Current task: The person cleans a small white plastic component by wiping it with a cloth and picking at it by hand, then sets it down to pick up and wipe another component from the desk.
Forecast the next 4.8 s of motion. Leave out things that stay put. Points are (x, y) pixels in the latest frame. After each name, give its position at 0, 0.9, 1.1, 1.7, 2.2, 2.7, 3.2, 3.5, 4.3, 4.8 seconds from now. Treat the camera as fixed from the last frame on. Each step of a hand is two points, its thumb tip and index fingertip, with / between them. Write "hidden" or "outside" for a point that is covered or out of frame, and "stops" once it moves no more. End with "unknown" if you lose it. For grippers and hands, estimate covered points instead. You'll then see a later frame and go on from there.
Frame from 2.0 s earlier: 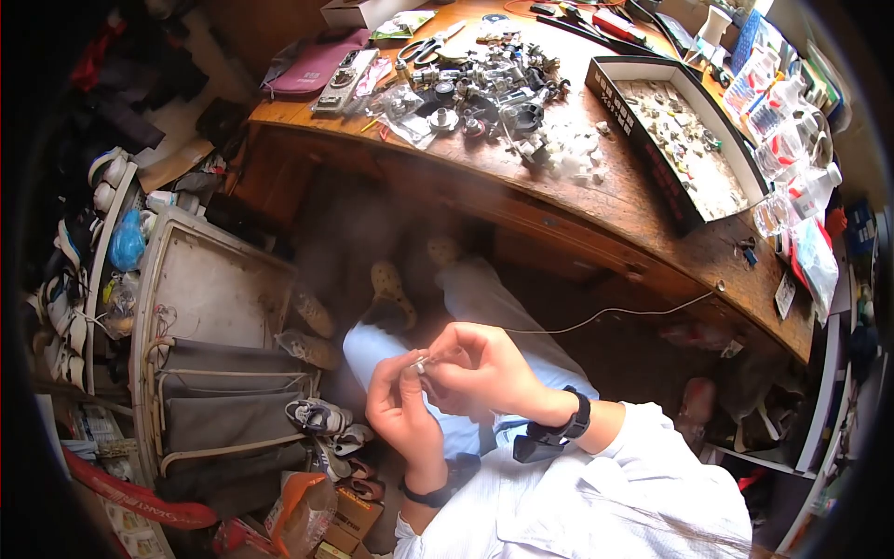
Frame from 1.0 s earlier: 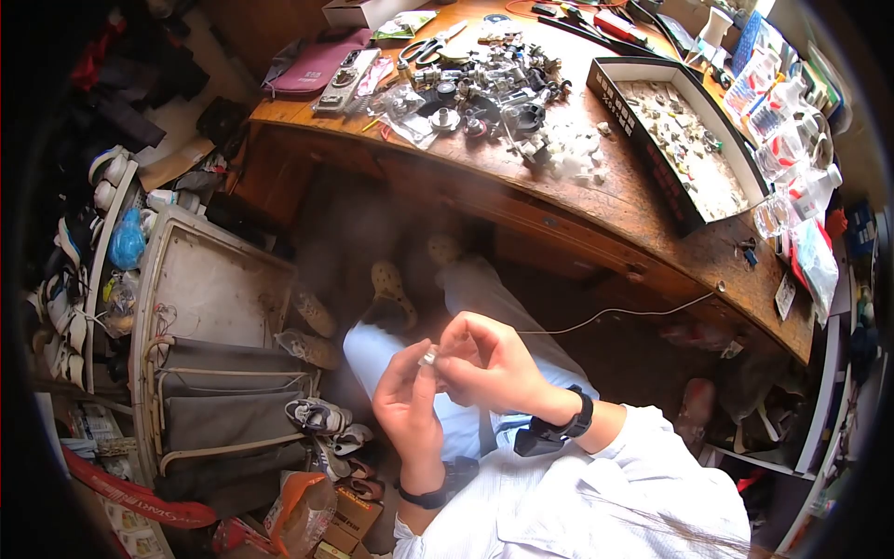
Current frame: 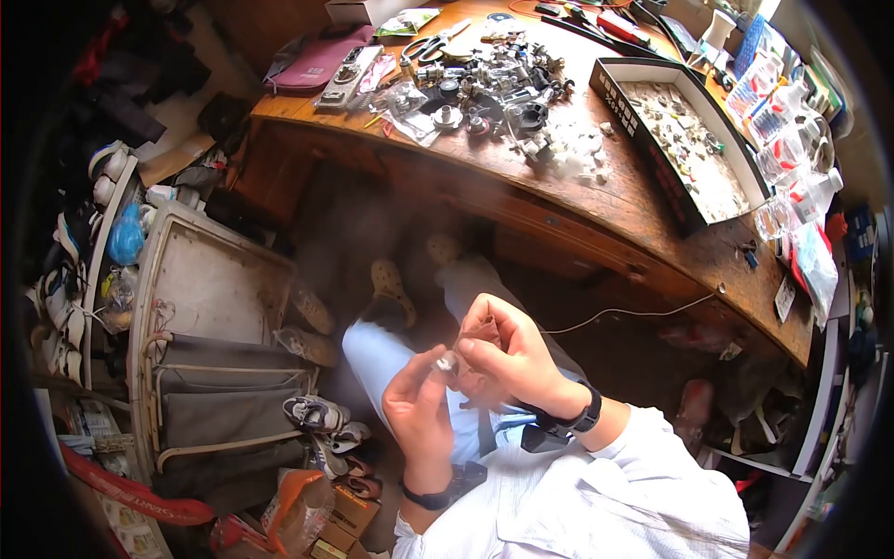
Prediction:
small white plastic component: (444, 363) (436, 364) (440, 366) (433, 367) (446, 364) (436, 366) (439, 363) (441, 360) (412, 373) (422, 365)
left hand: (438, 371)/(437, 348) (425, 368)/(430, 347) (431, 367)/(438, 348) (424, 367)/(429, 349) (450, 368)/(447, 345) (441, 375)/(438, 343) (444, 370)/(442, 356) (441, 365)/(439, 347) (415, 379)/(413, 356) (422, 369)/(423, 347)
right hand: (461, 341)/(472, 337) (453, 358)/(457, 350) (456, 359)/(458, 351) (452, 364)/(452, 355) (462, 353)/(466, 343) (459, 356)/(462, 346) (462, 361)/(462, 350) (464, 359)/(463, 349) (465, 328)/(466, 323) (458, 343)/(450, 337)

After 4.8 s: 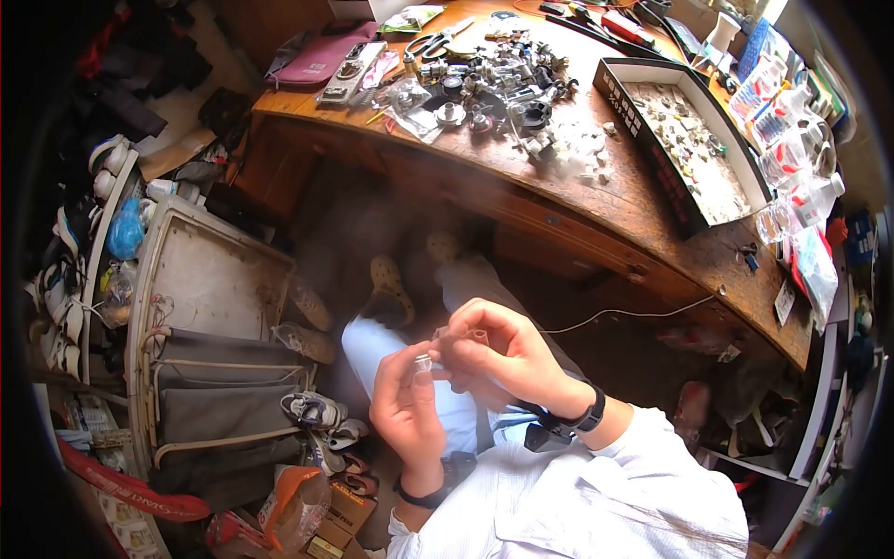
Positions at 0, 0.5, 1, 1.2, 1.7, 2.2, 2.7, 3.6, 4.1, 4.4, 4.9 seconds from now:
small white plastic component: (422, 363) (427, 365) (428, 364) (435, 365) (429, 369) (435, 359) (432, 355) (441, 362) (429, 359) (441, 363) (431, 358)
left hand: (422, 367)/(424, 345) (427, 372)/(430, 349) (437, 371)/(427, 350) (446, 371)/(433, 349) (433, 369)/(427, 353) (437, 373)/(432, 344) (436, 366)/(418, 341) (442, 371)/(419, 350) (432, 367)/(417, 360) (442, 369)/(429, 363) (434, 365)/(420, 359)
right hand: (459, 342)/(451, 335) (454, 354)/(453, 335) (451, 366)/(450, 355) (451, 364)/(449, 354) (454, 360)/(449, 352) (451, 362)/(448, 353) (454, 363)/(452, 353) (458, 354)/(457, 346) (454, 360)/(453, 353) (459, 355)/(457, 347) (463, 344)/(448, 338)

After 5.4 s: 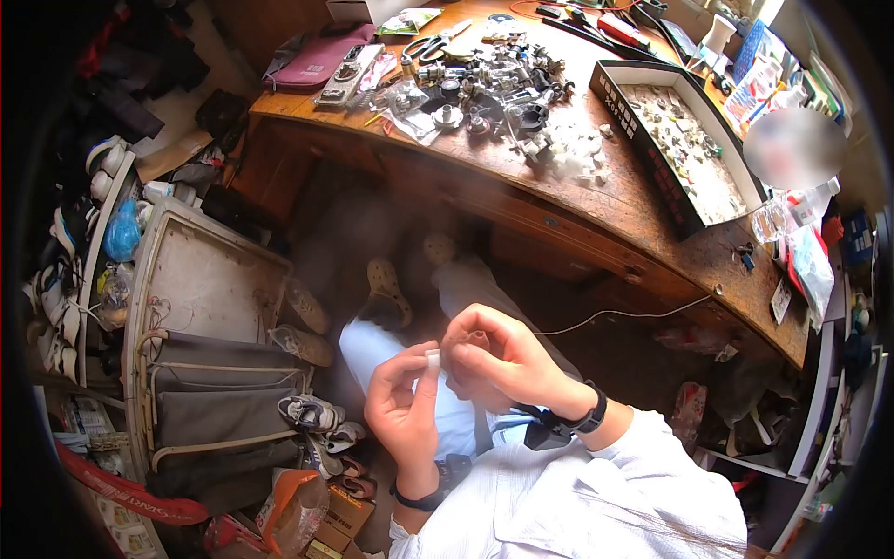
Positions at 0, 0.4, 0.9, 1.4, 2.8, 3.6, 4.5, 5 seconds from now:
left hand: (435, 368)/(421, 360) (442, 369)/(429, 360) (443, 368)/(431, 359) (440, 368)/(435, 360) (443, 373)/(425, 360) (439, 367)/(433, 352) (438, 365)/(434, 354) (443, 365)/(442, 355)

